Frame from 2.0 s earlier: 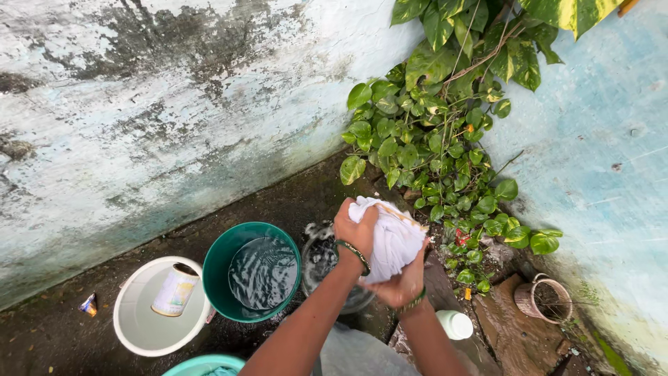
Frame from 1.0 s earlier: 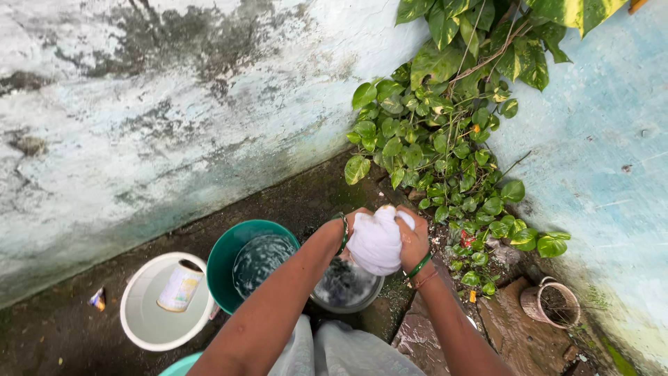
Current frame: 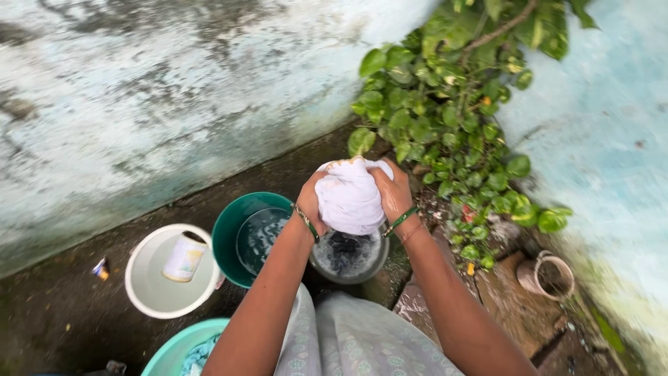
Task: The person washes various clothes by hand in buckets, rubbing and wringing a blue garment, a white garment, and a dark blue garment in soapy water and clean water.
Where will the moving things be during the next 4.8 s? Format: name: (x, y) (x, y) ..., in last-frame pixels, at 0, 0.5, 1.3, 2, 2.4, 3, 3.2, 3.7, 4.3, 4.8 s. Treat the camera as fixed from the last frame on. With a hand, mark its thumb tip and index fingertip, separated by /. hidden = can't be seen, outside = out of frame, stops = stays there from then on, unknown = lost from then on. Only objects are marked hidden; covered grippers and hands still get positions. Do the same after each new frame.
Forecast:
white garment with gold trim: (351, 196) (281, 226) (260, 233) (239, 256) (241, 249) (239, 223) (235, 224) (244, 238) (229, 235) (238, 232)
left hand: (330, 173)/(348, 172) (244, 213)/(248, 214) (242, 229)/(243, 222) (241, 237)/(227, 215) (232, 213)/(235, 214) (221, 188)/(220, 189) (216, 191)/(211, 185) (231, 199)/(231, 196) (221, 192)/(221, 195) (215, 194)/(212, 201)
right hand: (372, 171)/(366, 174) (294, 195)/(291, 193) (269, 222)/(260, 208) (233, 214)/(244, 213) (241, 219)/(249, 215) (249, 188)/(248, 175) (260, 192)/(263, 180) (249, 209)/(249, 214) (266, 196)/(259, 170) (256, 185)/(256, 188)

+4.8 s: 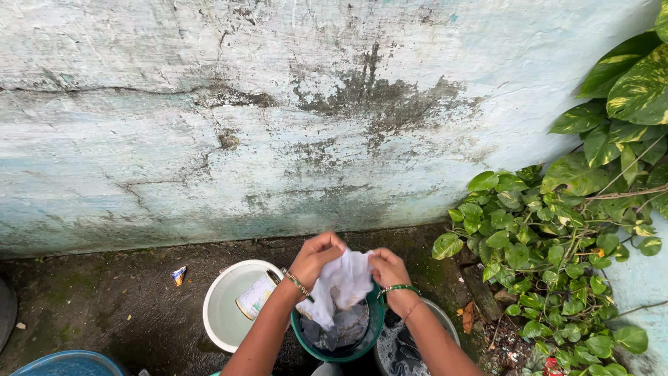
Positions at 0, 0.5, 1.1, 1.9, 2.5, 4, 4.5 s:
left hand: (340, 251)/(334, 256) (334, 258)/(335, 253) (329, 259)/(327, 250) (346, 269)/(345, 255) (340, 258)/(344, 248) (353, 269)/(350, 268) (348, 247)/(348, 249)
right hand: (368, 255)/(366, 257) (354, 258)/(353, 255) (366, 260)/(371, 245) (349, 272)/(349, 260) (359, 276)/(365, 237) (376, 227)/(373, 231) (366, 256)/(368, 236)

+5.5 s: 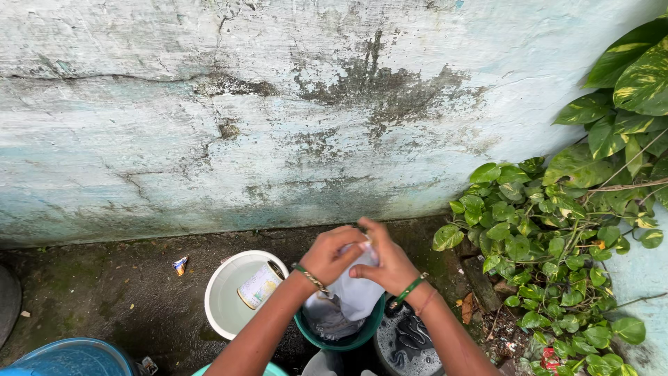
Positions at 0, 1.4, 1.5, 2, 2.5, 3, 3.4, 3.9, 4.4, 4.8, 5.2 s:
white garment with gold trim: (349, 295) (354, 290) (355, 288) (355, 279) (352, 294) (355, 287) (359, 283) (356, 278) (347, 289) (354, 282) (356, 275)
left hand: (359, 243)/(360, 240) (361, 269)/(354, 259) (360, 268)/(351, 258) (302, 252)/(307, 250) (356, 253)/(357, 242) (327, 271)/(328, 271) (358, 261)/(347, 259) (309, 249)/(313, 246) (355, 259)/(347, 252) (341, 279)/(328, 275) (318, 258)/(316, 256)
right hand: (359, 267)/(373, 226) (358, 256)/(366, 254) (360, 251)/(366, 252) (392, 241)/(393, 246) (368, 257)/(370, 256) (378, 241)/(380, 243) (374, 238)/(377, 242) (399, 237)/(406, 231) (351, 250)/(357, 250) (369, 238)/(370, 236) (404, 225)/(406, 230)

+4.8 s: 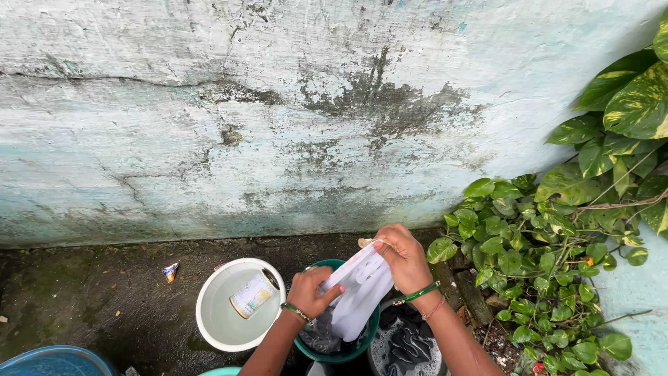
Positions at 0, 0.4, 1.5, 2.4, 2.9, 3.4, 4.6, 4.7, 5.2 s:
left hand: (343, 288)/(329, 283) (318, 266)/(317, 264) (328, 245)/(330, 255) (318, 270)/(313, 270) (353, 281)/(345, 262) (325, 240)/(325, 247) (329, 258)/(323, 264) (324, 245)/(314, 251) (387, 249)/(367, 233)
right hand: (374, 247)/(374, 245) (406, 234)/(408, 240) (360, 263)/(379, 260) (386, 249)/(400, 241) (365, 255)/(369, 256) (387, 245)/(390, 248) (395, 248)/(401, 246) (403, 251)/(409, 247) (365, 263)/(358, 250)

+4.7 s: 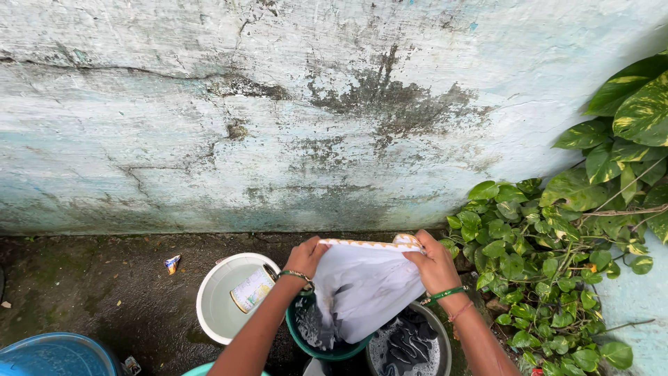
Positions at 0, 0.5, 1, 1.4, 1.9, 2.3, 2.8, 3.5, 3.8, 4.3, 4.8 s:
white garment with gold trim: (362, 286) (351, 293) (351, 302) (345, 295) (332, 299) (338, 306) (340, 297) (322, 305) (325, 305) (358, 316) (339, 308)
left hand: (327, 244)/(316, 251) (389, 250)/(370, 233) (361, 253)/(366, 243) (319, 298)/(322, 276) (347, 328)/(325, 294) (338, 323)/(329, 301) (338, 325)/(328, 302) (345, 324)/(331, 307) (342, 327)/(333, 313) (330, 298)/(320, 282) (330, 316)/(326, 299)
right hand: (406, 253)/(412, 249) (367, 264)/(361, 250) (364, 270)/(370, 251) (361, 278)/(362, 269) (347, 308)/(349, 297) (336, 306)/(339, 304) (348, 304)/(345, 299) (338, 305)/(338, 297) (345, 300)/(343, 302) (364, 290)/(348, 288) (361, 298)/(353, 300)

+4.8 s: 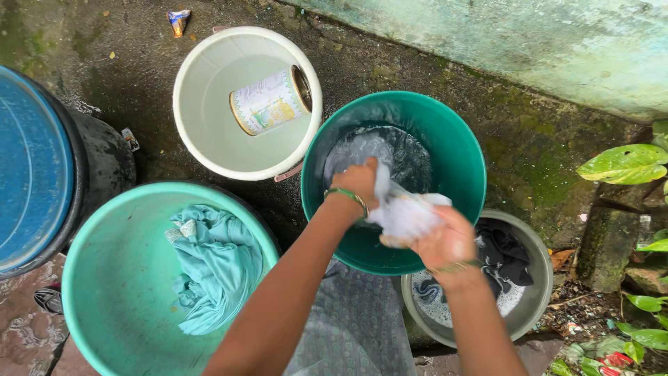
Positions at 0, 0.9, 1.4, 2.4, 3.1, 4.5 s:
white garment with gold trim: (388, 198) (366, 169) (372, 170) (480, 238) (400, 231) (373, 213)
left hand: (368, 201)/(372, 173) (362, 177)/(360, 159) (367, 181)/(359, 152) (392, 188)/(379, 156) (432, 288)/(438, 272) (374, 143)/(390, 158)
right hand: (438, 205)/(418, 198) (388, 178)/(389, 155) (392, 180)/(391, 175) (582, 355)/(584, 262) (410, 193)/(390, 200) (365, 269)/(386, 189)

